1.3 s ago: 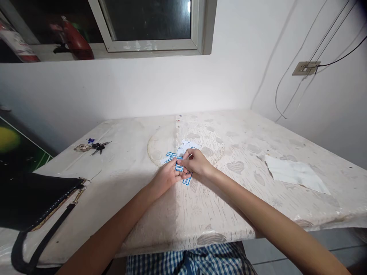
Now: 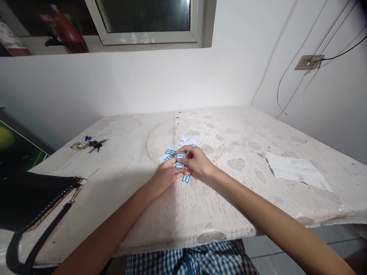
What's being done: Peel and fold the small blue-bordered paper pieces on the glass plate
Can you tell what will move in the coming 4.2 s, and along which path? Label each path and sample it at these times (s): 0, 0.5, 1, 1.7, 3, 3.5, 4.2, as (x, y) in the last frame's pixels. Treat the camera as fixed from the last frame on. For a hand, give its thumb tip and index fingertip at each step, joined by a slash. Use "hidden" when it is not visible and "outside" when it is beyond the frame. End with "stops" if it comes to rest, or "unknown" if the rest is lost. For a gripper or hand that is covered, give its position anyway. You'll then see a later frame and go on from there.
stack of blue-bordered paper labels: (179, 162) (179, 161) (162, 151) (181, 165) (182, 166) (180, 165) (179, 167)
blue-bordered paper label: (186, 177) (186, 177) (186, 175) (182, 159) hidden hidden hidden
left hand: (186, 169)/(187, 163) (184, 166)/(183, 164) (170, 157)/(167, 154) (188, 172)/(187, 163) (189, 175)/(189, 167) (187, 176)/(188, 167) (184, 178)/(184, 171)
right hand: (177, 161)/(176, 155) (178, 159)/(176, 152) (188, 179)/(189, 173) (185, 153)/(183, 152) (184, 161)/(180, 160) (185, 161)/(178, 160) (184, 162)/(177, 163)

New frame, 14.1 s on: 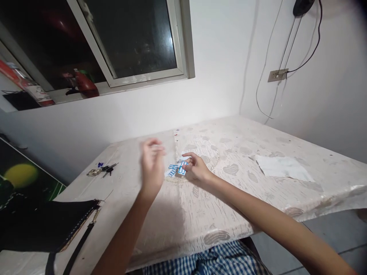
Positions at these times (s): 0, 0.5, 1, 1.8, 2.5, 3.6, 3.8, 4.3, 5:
stack of blue-bordered paper labels: (182, 170) (184, 170) (183, 169) (183, 170) (150, 163) (161, 164) (165, 164) (179, 169) (183, 173)
right hand: (183, 167)/(183, 158) (183, 167)/(183, 162) (184, 165)/(181, 161) (184, 167)/(179, 163) (187, 169)/(180, 169) (184, 164)/(180, 161) (184, 161)/(185, 159) (184, 164)/(186, 165) (184, 168)/(187, 169)

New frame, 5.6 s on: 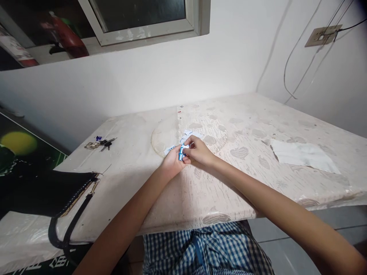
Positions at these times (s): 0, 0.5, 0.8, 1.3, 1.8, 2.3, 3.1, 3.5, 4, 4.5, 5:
stack of blue-bordered paper labels: (182, 154) (182, 153) (182, 153) (181, 155) (181, 154) (182, 150) (182, 146) (182, 147) (183, 142) stops
right hand: (184, 150)/(186, 145) (185, 159)/(181, 148) (183, 157)/(180, 148) (182, 162)/(182, 156) (181, 158)/(179, 152) (182, 154)/(179, 149) (183, 143)/(181, 142) (185, 144)/(183, 141) (185, 142)/(185, 140) (191, 137)/(188, 134) (190, 141)/(183, 133)

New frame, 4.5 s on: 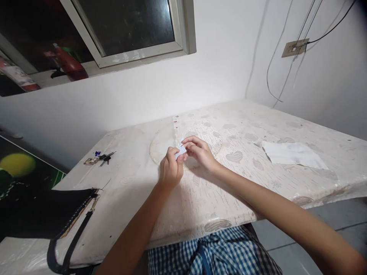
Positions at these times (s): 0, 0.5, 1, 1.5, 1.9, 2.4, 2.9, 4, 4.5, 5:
left hand: (179, 156)/(178, 153) (180, 154)/(179, 150) (179, 153)/(178, 151) (180, 153)/(181, 152) (182, 152)/(185, 148) (179, 147)/(182, 157) unknown
right hand: (187, 146)/(184, 144) (186, 150)/(180, 143) (181, 151)/(177, 150) (180, 150)/(179, 152) (182, 145)/(182, 151) (182, 144)/(180, 146) (180, 147)/(183, 150) (181, 146)/(186, 149) (181, 151)/(180, 153) (179, 149)/(180, 154)

